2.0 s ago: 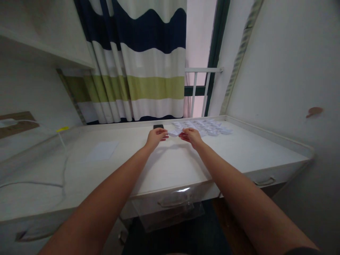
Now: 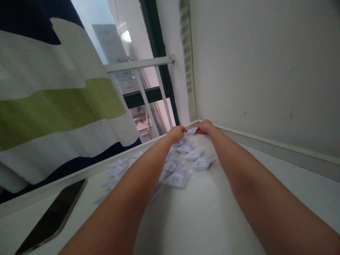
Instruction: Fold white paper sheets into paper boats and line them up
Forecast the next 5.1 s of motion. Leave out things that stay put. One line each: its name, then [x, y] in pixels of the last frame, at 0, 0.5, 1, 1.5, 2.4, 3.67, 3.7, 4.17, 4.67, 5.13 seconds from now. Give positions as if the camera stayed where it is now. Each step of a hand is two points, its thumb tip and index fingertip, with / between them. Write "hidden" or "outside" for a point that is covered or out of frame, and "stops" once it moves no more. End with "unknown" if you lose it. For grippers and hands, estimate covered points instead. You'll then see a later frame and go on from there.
white paper boat: [192, 131] [191, 131] [191, 131] [191, 131] [177, 136] hidden hidden hidden hidden hidden
left hand: [181, 134]/[186, 133] [180, 134]/[185, 134] [180, 135]/[185, 136] [180, 135]/[185, 135] [150, 129]/[157, 128] unknown
right hand: [195, 127]/[195, 128] [195, 129]/[194, 128] [194, 128]/[193, 128] [194, 127]/[194, 128] [180, 120]/[180, 121] unknown

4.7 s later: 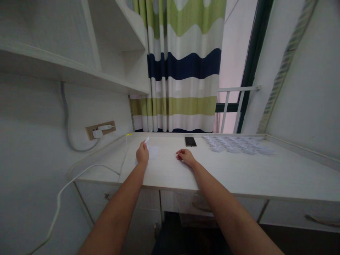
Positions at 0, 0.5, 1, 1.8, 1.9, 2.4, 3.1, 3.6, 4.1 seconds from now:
white paper sheet: [146, 142] [180, 140] [182, 147] [193, 152] [192, 151] [192, 157] stops
left hand: [146, 144]/[147, 142] [173, 141]/[178, 140] [179, 148]/[178, 148] [188, 154]/[188, 151] [188, 153]/[188, 150] [187, 151]/[187, 153] [191, 155]/[188, 155] stops
right hand: [177, 154]/[177, 155] [183, 144]/[183, 145] [187, 148]/[188, 150] [199, 155]/[202, 154] [200, 155]/[201, 152] [201, 152]/[198, 153] [198, 154]/[198, 152] stops

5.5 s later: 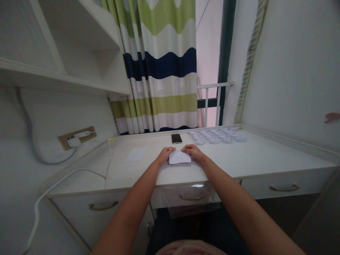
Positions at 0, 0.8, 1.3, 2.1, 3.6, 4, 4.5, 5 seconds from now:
white paper sheet: [180, 157] [179, 159] [179, 156] [183, 154] [178, 151] [177, 150] [179, 155] [179, 155]
left hand: [177, 149]/[176, 153] [178, 152]/[178, 154] [177, 148]/[176, 150] [178, 147]/[178, 153] [173, 148]/[175, 149] [176, 148]/[175, 146] [179, 150]/[178, 153] [179, 149]/[178, 152]
right hand: [181, 151]/[182, 152] [180, 154]/[180, 154] [181, 150]/[184, 152] [186, 143]/[189, 148] [183, 149]/[181, 149] [181, 152]/[181, 149] [181, 150]/[182, 151] [181, 149]/[183, 151]

